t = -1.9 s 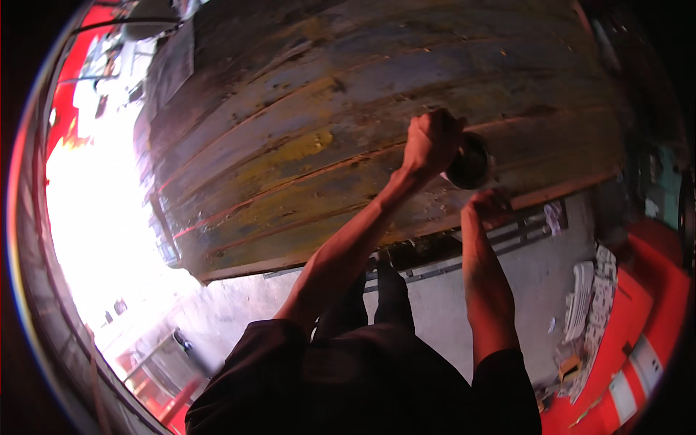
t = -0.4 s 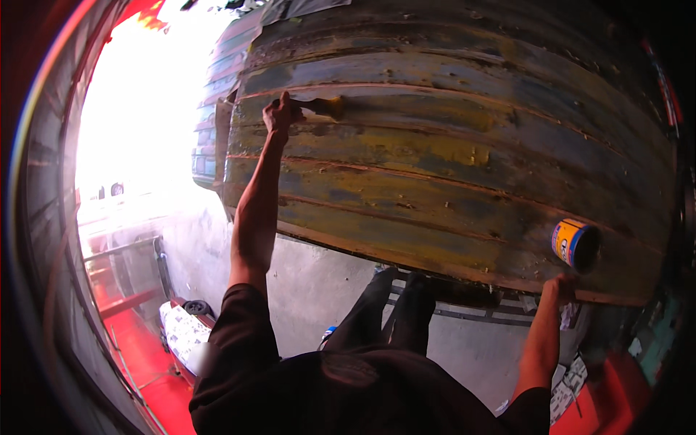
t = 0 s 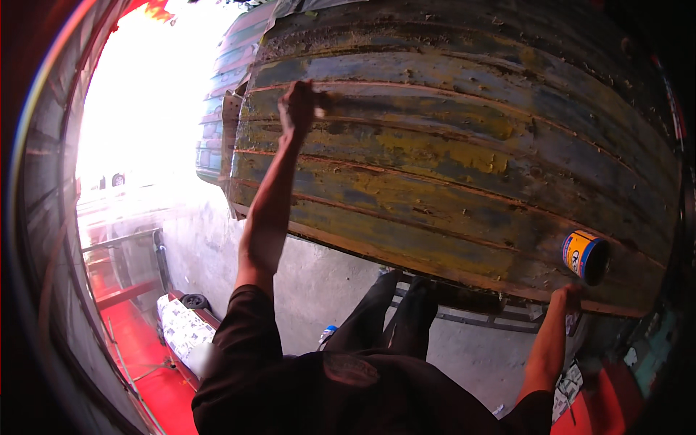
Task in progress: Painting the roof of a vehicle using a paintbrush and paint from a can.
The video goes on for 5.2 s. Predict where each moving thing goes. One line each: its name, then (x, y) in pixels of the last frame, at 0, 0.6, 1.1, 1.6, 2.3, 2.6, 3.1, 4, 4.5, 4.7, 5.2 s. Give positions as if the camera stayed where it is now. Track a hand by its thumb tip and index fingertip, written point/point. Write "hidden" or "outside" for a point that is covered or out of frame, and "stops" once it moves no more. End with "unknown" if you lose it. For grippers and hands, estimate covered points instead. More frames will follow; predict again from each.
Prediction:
flat paintbrush: (322, 101) (292, 89) (301, 90) (503, 109) (406, 117) (500, 129) (388, 91) (340, 57) (411, 63) (327, 52) (328, 63)
left hand: (307, 83)/(303, 89) (276, 75)/(276, 84) (285, 73)/(284, 82) (499, 86)/(492, 94) (399, 110)/(401, 111) (489, 121)/(487, 121) (357, 67)/(354, 79) (318, 43)/(322, 54) (400, 65)/(405, 62) (313, 52)/(320, 52) (315, 61)/(315, 60)
right hand: (573, 288)/(572, 296) (578, 292)/(578, 298) (545, 286)/(546, 292) (570, 296)/(567, 309) (568, 287)/(564, 299) (573, 288)/(570, 299) (567, 289)/(566, 298) (585, 304)/(576, 326) (580, 317)/(580, 324) (565, 301)/(575, 299) (573, 302)/(578, 306)

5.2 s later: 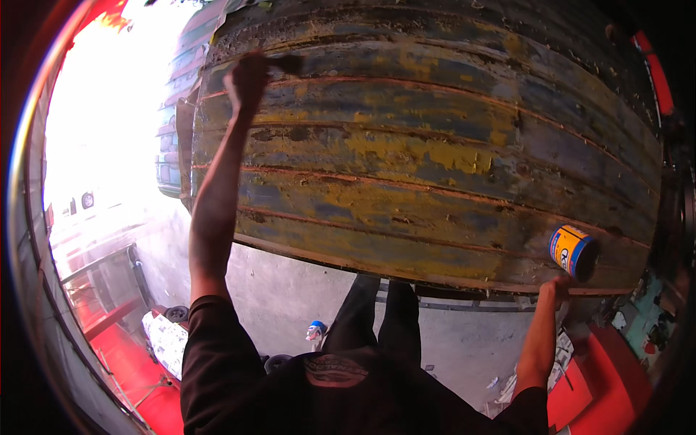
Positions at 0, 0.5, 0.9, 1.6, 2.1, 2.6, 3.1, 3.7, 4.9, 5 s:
flat paintbrush: (283, 63) (335, 96) (257, 82) (508, 88) (357, 47) (489, 56) (468, 60) (619, 194) (550, 148) (521, 125)
left hand: (268, 62)/(267, 61) (314, 101)/(318, 93) (247, 70)/(246, 74) (488, 55)/(489, 63) (352, 30)/(346, 29) (470, 43)/(463, 35) (458, 55)/(448, 51) (626, 158)/(616, 156) (546, 111)/(539, 128) (494, 78)/(495, 98)
right hand: (558, 284)/(562, 287) (554, 285)/(562, 285) (552, 274)/(556, 279) (557, 276)/(553, 288) (557, 276)/(553, 293) (557, 273)/(552, 283) (529, 271)/(528, 277) (539, 268)/(537, 277) (556, 282)/(554, 283) (554, 276)/(552, 282)

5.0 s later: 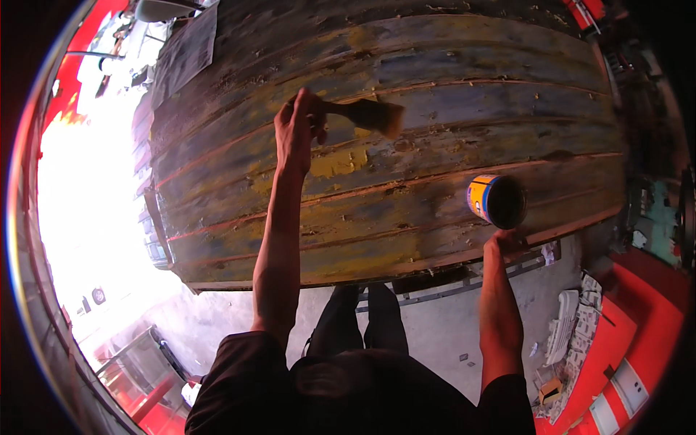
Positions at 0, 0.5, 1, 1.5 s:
flat paintbrush: (361, 113) (319, 121) (307, 120) (331, 159)
left hand: (312, 91)/(327, 105) (284, 118)/(298, 124) (268, 116)/(282, 123) (293, 153)/(300, 160)

